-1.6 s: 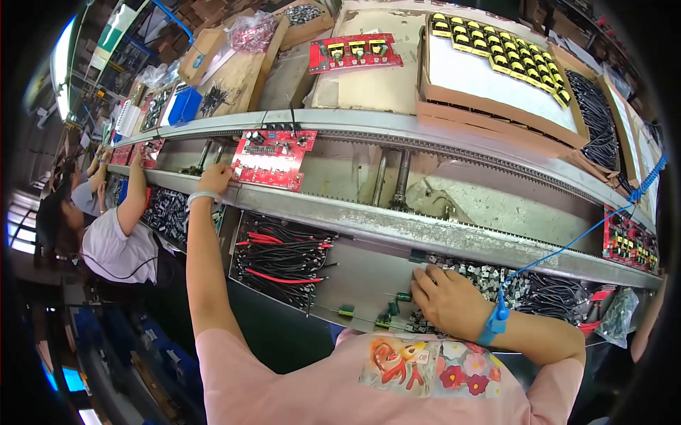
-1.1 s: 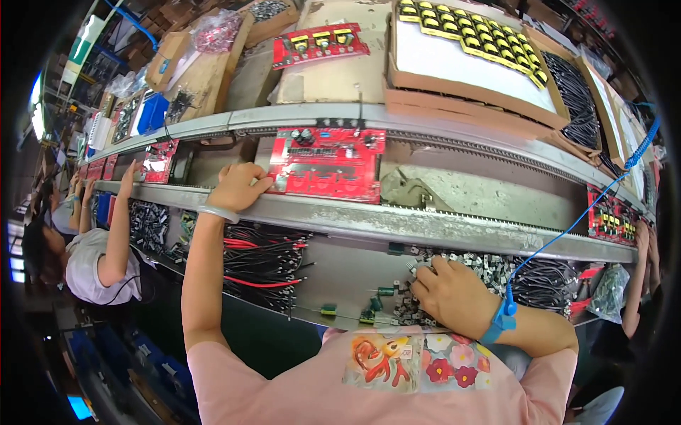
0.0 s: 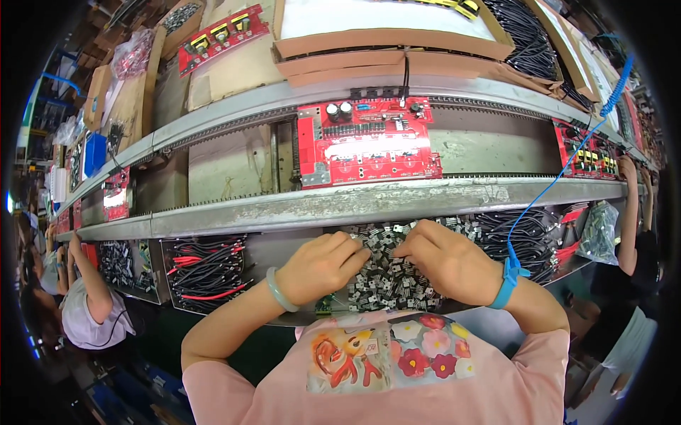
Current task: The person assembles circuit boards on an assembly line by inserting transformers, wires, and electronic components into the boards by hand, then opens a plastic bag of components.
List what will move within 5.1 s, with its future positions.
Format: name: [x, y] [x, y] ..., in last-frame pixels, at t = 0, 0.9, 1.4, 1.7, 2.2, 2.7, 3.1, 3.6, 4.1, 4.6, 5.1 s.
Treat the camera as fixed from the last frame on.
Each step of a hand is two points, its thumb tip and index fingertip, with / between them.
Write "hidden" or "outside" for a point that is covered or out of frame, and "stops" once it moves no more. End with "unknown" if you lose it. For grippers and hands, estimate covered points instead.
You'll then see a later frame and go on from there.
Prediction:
small black transistor: hidden [474, 196] [422, 160] [415, 165] hidden hidden hidden hidden hidden hidden hidden
small black transistor: hidden [356, 258] [355, 259] [354, 260] [370, 221] [389, 173] [396, 173] [403, 176] hidden hidden hidden
left hand: [346, 270]/[365, 252] [342, 267]/[355, 251] [337, 276]/[345, 263] [339, 277]/[345, 269] [349, 252]/[360, 241] [384, 182]/[384, 175] [391, 174]/[391, 169] [388, 180]/[396, 172] [343, 205]/[350, 189] [345, 185]/[351, 170] [356, 180]/[355, 174]
right hand: [414, 265]/[404, 254] [449, 198]/[450, 183] [430, 166]/[428, 147] [425, 169]/[425, 158] [425, 253]/[434, 239] [418, 263]/[423, 257] [416, 254]/[413, 245] [417, 248]/[418, 240] [398, 173]/[397, 169] [391, 181]/[389, 174] [398, 262]/[397, 256]

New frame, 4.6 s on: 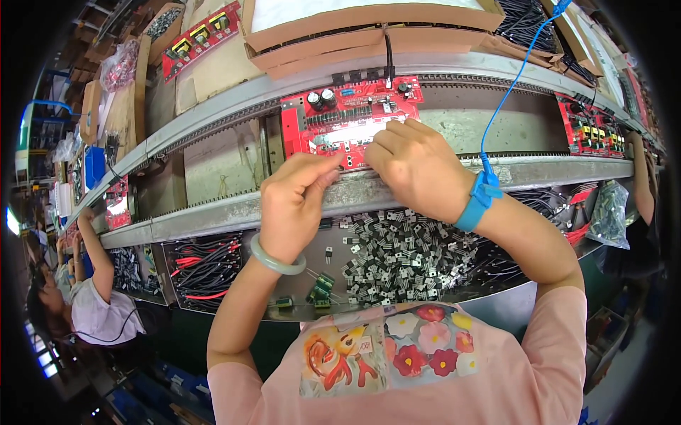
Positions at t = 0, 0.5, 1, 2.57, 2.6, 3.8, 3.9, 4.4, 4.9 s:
green capacitor: hidden hidden hidden hidden hidden hidden [320, 278] [340, 281] [415, 197]
green capacitor: hidden hidden hidden hidden hidden hidden hidden [372, 295] [456, 189]
left hand: [334, 176]/[339, 160] [345, 169]/[343, 164] [343, 169]/[342, 163] [340, 262]/[346, 249] [336, 261]/[344, 248] [314, 171]/[309, 159] [316, 172]/[310, 158] [316, 174]/[318, 163] [300, 304]/[314, 291]
right hand: [382, 168]/[379, 161] [395, 252]/[393, 246] [392, 258]/[393, 246] [344, 158]/[348, 156] [344, 158]/[348, 157] [333, 285]/[314, 282] [329, 288]/[305, 279] [336, 270]/[323, 286] [416, 202]/[413, 189]

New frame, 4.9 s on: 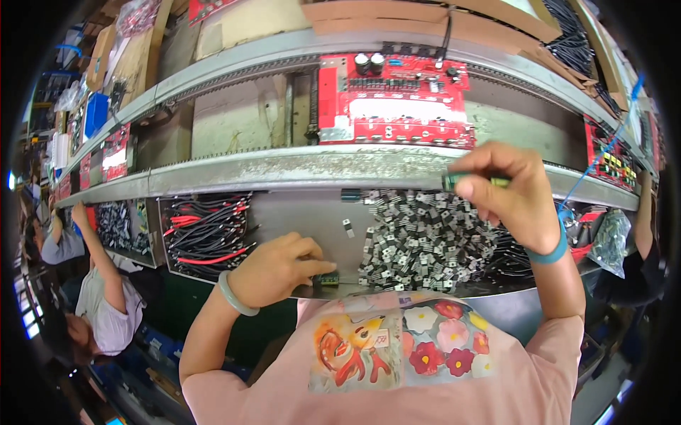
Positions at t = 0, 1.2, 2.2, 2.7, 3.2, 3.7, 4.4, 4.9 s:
green capacitor: [455, 182] [458, 127] [440, 122] [443, 125] [443, 125] [443, 125] [443, 125] hidden
green capacitor: [326, 278] [327, 276] [372, 146] [393, 116] [391, 112] [396, 118] [408, 117] [405, 121]
green capacitor: [497, 182] hidden hidden hidden [557, 154] [545, 148] [529, 140] [449, 117]
left hand: [305, 279]/[323, 267] [331, 290]/[338, 274] [365, 163]/[370, 132] [386, 125]/[381, 109] [392, 124]/[384, 110] [390, 132]/[386, 116] [405, 127]/[398, 114] [367, 127]/[389, 91]
right hand: [456, 188]/[454, 173] [469, 138]/[469, 132] [465, 132]/[450, 119] [488, 117]/[502, 118] [549, 113]/[534, 109] [549, 115]/[538, 119] [518, 149]/[516, 131] [459, 131]/[453, 109]

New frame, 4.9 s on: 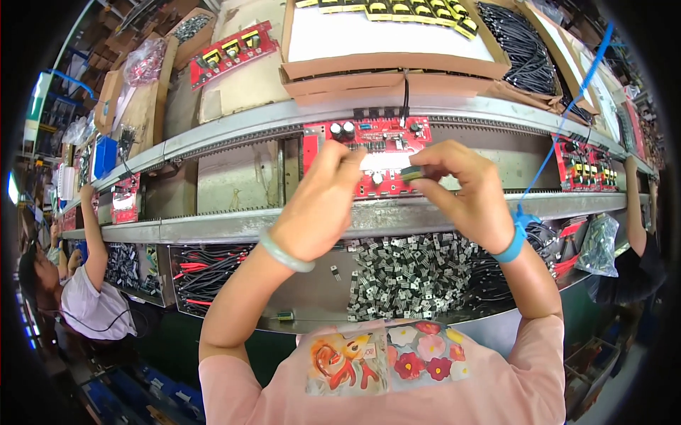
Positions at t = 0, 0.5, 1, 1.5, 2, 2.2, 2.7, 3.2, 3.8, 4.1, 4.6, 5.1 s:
green capacitor: [412, 172] [358, 173] [350, 183] [344, 177] hidden hidden hidden hidden hidden hidden [348, 185] [348, 185]
green capacitor: hidden hidden [289, 202] [305, 162] [312, 165] [313, 167] [316, 166] [319, 161] [318, 160] [327, 163] stops
yellow and black transformer: hidden hidden hidden hidden hidden hidden hidden hidden hidden hidden [384, 11] outside
left hand: [345, 187]/[361, 154] [287, 204]/[298, 195] [294, 210]/[295, 180] [308, 170]/[305, 146] [313, 177]/[312, 159] [314, 176]/[314, 162] [312, 174]/[318, 160] [308, 170]/[319, 151] [319, 171]/[315, 157] [313, 175]/[322, 154] [306, 136]/[318, 118] [320, 19]/[325, 3]
right hand: [422, 182]/[414, 164] [370, 179]/[362, 169] [376, 185]/[359, 183] [366, 190]/[353, 186] [364, 195]/[350, 188] [363, 195]/[350, 188] [360, 200]/[347, 190] [359, 201]/[346, 190] [358, 200]/[348, 190] [359, 200]/[350, 191] [411, 22]/[377, 10] outside

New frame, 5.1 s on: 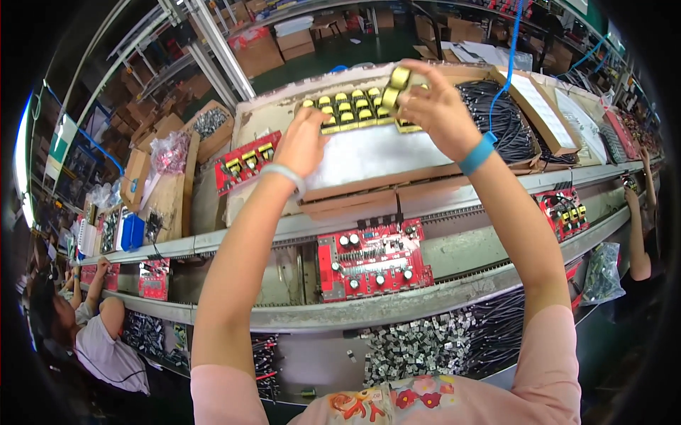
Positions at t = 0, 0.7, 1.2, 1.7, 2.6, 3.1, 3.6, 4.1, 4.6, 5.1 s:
yellow and black transformer: [322, 123] [302, 154] [319, 268] [345, 264] [358, 267] stops
yellow and black transformer: [390, 99] [389, 258] [379, 263] stops
yellow and black transformer: [400, 78] hidden hidden hidden [414, 253] [414, 255] [406, 261] [405, 262] [402, 258] hidden
left hand: [323, 136]/[325, 119] [301, 161]/[294, 137] [315, 283]/[311, 253] [335, 279]/[340, 254] [345, 281]/[357, 262] [348, 282]/[357, 263] [346, 281]/[357, 262] [349, 279]/[358, 259] [322, 284]/[322, 259] [336, 290]/[328, 272]
right hand: [403, 97]/[396, 70] [407, 265]/[390, 251] [399, 268]/[383, 257] [398, 272]/[386, 261] [427, 264]/[415, 240] [428, 265]/[414, 242] [424, 267]/[406, 251] [425, 269]/[408, 255] [414, 267]/[390, 247] [379, 274]/[356, 258]

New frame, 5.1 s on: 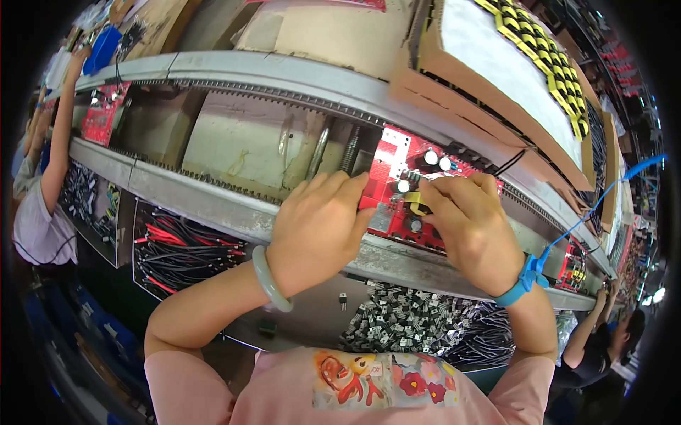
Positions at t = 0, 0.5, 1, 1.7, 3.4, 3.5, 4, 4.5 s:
red wire: hidden hidden [183, 247] [193, 293] [417, 189] [418, 195] [436, 208] [436, 208]
black wire: hidden hidden hidden hidden [511, 221] [510, 210] [463, 182] [419, 161]
left hand: [366, 211]/[364, 180] [364, 214]/[363, 183] [173, 263]/[180, 246] [165, 288]/[167, 286] [415, 224]/[424, 217] [416, 231]/[421, 223] [424, 181]/[481, 169] [400, 141]/[418, 139]
right hand: [434, 221]/[425, 188] [434, 220]/[420, 188] [434, 210]/[424, 182] [508, 336]/[511, 326] [490, 246]/[487, 238] [491, 235]/[488, 230] [463, 212]/[470, 203] [439, 204]/[445, 191]

